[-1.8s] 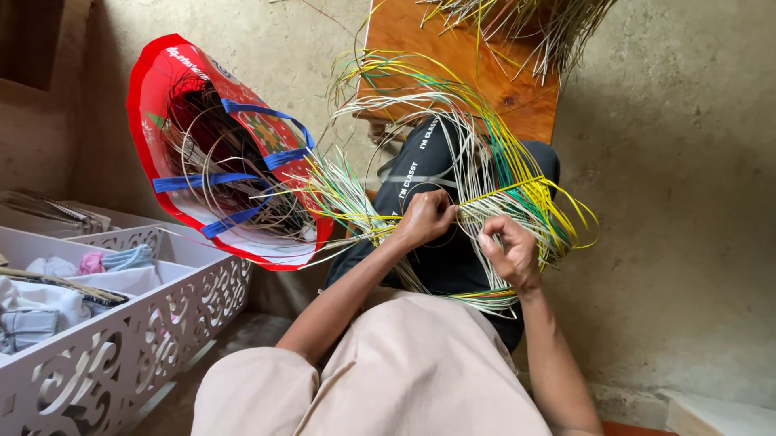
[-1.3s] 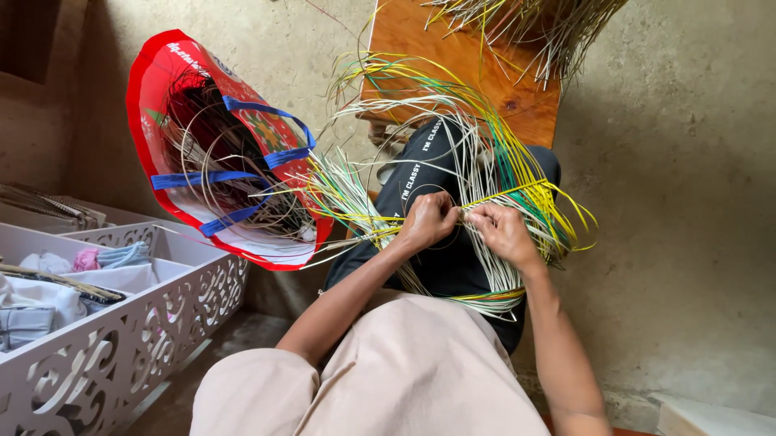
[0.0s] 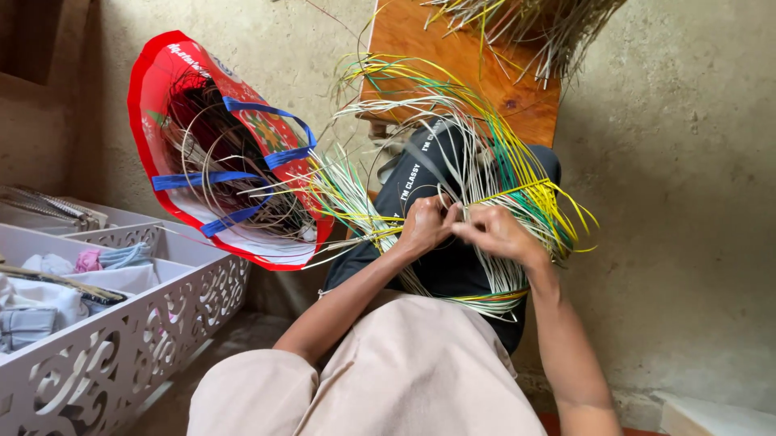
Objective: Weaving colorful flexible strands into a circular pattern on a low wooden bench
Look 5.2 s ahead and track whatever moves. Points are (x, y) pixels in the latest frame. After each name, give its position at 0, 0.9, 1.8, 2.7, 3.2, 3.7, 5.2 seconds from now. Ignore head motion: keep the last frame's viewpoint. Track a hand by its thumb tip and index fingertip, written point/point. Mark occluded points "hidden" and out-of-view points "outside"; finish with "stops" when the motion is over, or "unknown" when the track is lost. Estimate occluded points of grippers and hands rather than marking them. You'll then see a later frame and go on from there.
right hand: (457, 229)/(476, 235) (478, 212)/(482, 216) (461, 192)/(460, 195) (477, 212)/(490, 212) (477, 199)/(476, 208) (466, 185)/(462, 178) (474, 210)/(480, 210)

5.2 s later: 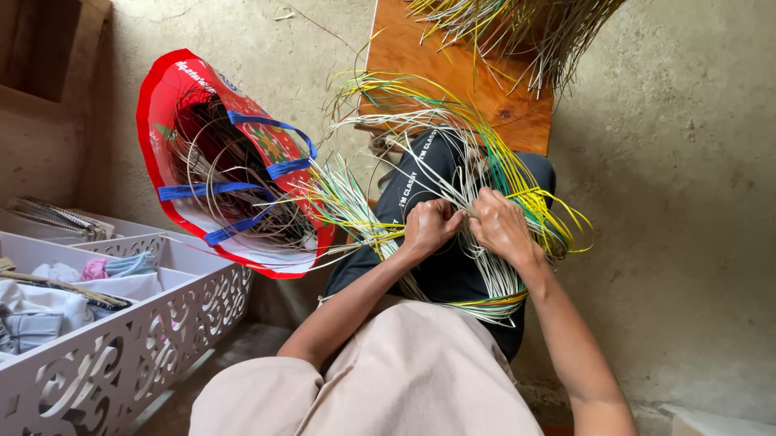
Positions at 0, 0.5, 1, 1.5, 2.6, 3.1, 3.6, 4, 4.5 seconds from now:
right hand: (474, 216)/(480, 216) (467, 197)/(464, 202) (469, 186)/(472, 180) (458, 193)/(472, 203) (479, 218)/(486, 212) (474, 210)/(480, 211) (464, 196)/(456, 193) (469, 199)/(472, 199) (469, 201)/(471, 199)

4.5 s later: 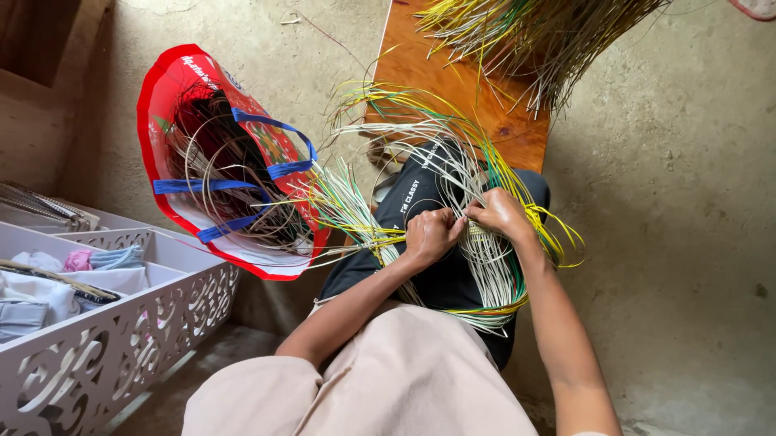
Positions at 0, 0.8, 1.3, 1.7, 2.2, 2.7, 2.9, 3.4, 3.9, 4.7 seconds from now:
woven bundle of white, yellow and green strands: (474, 230) (471, 233) (475, 229) (464, 224) (462, 230) (462, 225) (463, 225) (462, 224) (462, 236) (450, 236)
left hand: (465, 220)/(445, 231) (463, 221)/(447, 228) (461, 220)/(439, 224) (460, 220)/(441, 225) (461, 219)/(440, 222) (459, 216)/(450, 218) (464, 215)/(448, 219) (453, 198)/(434, 206) (384, 38)/(381, 56) (441, 230)/(429, 230)
right hand: (469, 212)/(471, 211) (471, 250)/(472, 254) outside unknown

